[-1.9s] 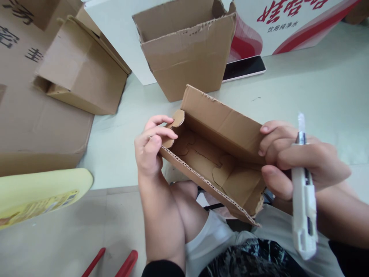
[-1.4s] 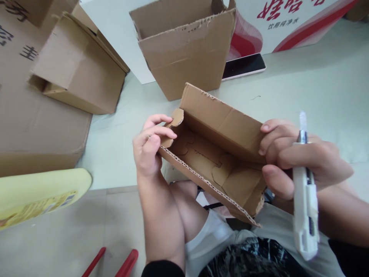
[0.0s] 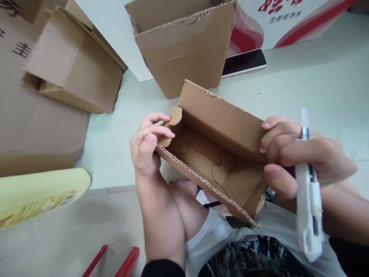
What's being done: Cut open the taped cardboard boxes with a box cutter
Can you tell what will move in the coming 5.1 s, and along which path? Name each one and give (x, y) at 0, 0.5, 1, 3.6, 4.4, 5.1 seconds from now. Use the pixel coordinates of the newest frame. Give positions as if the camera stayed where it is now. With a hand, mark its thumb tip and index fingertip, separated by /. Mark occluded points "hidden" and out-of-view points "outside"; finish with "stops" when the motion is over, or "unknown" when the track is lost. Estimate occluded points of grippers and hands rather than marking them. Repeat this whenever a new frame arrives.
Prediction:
small taped cardboard box: (211, 154) (210, 154) (208, 153) (227, 161) (225, 161) (217, 158)
white box cutter: (308, 191) (309, 190) (285, 173) (324, 203) (334, 232) (318, 218)
left hand: (152, 135)/(172, 139) (151, 135)/(172, 138) (152, 134)/(172, 138) (171, 126)/(158, 124) (172, 124)/(159, 121) (166, 118)/(158, 111)
right hand: (252, 161)/(288, 174) (254, 161)/(284, 174) (249, 147)/(274, 164) (287, 218)/(310, 243) (283, 237)/(294, 232) (269, 215)/(293, 223)

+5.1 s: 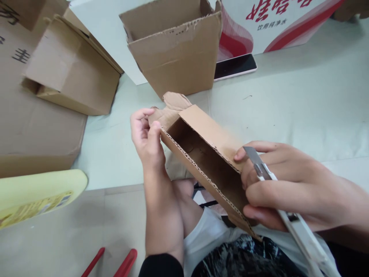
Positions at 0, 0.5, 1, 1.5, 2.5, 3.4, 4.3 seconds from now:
white box cutter: (285, 212) (287, 211) (286, 212) (285, 211) (264, 208) (266, 208) (260, 205)
left hand: (157, 122)/(151, 115) (159, 123)/(173, 122) (158, 122)/(173, 124) (160, 122)/(172, 126) (162, 125)/(175, 120) (163, 125)/(175, 125) (163, 124)/(174, 128)
right hand: (244, 209)/(267, 217) (239, 207)/(261, 212) (241, 204)/(260, 210) (241, 213)/(259, 212) (227, 195)/(242, 198) (228, 196)/(243, 198) (224, 192)/(238, 196)

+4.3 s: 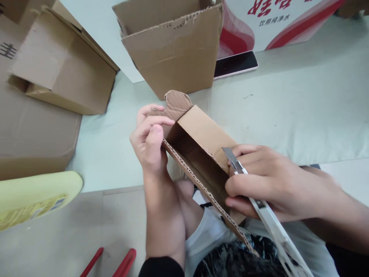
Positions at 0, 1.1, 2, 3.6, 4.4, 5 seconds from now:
white box cutter: (264, 213) (265, 212) (258, 207) (265, 197) (262, 195) (262, 195)
left hand: (160, 125)/(172, 129) (159, 124)/(176, 123) (161, 123)/(176, 125) (156, 125)/(153, 110) stops
right hand: (226, 198)/(240, 202) (229, 197)/(243, 203) (223, 193)/(240, 202) (229, 168)/(241, 178) stops

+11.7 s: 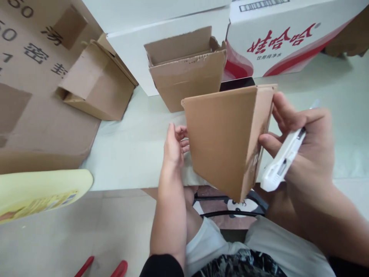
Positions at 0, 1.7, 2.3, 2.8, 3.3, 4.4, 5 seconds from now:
small taped cardboard box: (226, 140) (239, 145) stops
white box cutter: (287, 152) hidden (306, 160) (300, 161) (294, 163) (295, 163) (292, 163)
left hand: (172, 120)/(189, 132) (230, 149)/(226, 125) stops

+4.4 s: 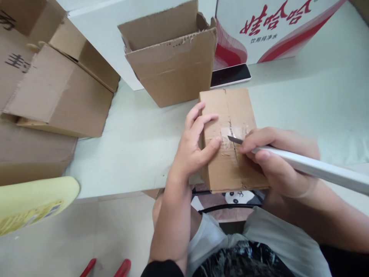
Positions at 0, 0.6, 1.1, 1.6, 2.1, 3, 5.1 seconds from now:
small taped cardboard box: (232, 141) (231, 140) (231, 140) (231, 140) (232, 140) (230, 139) (202, 137)
white box cutter: (301, 162) (297, 163) (297, 165) (300, 165) (307, 167) (296, 164) (261, 146)
left hand: (224, 145)/(218, 119) (224, 145)/(217, 119) (224, 146)/(217, 119) (224, 145)/(218, 119) (225, 145)/(218, 118) (224, 144)/(217, 118) (188, 141)/(185, 119)
right hand: (248, 152)/(239, 158) (249, 153)/(240, 160) (247, 154)/(239, 161) (248, 156)/(240, 161) (250, 155)/(243, 162) (248, 154)/(245, 164) (230, 132)/(235, 127)

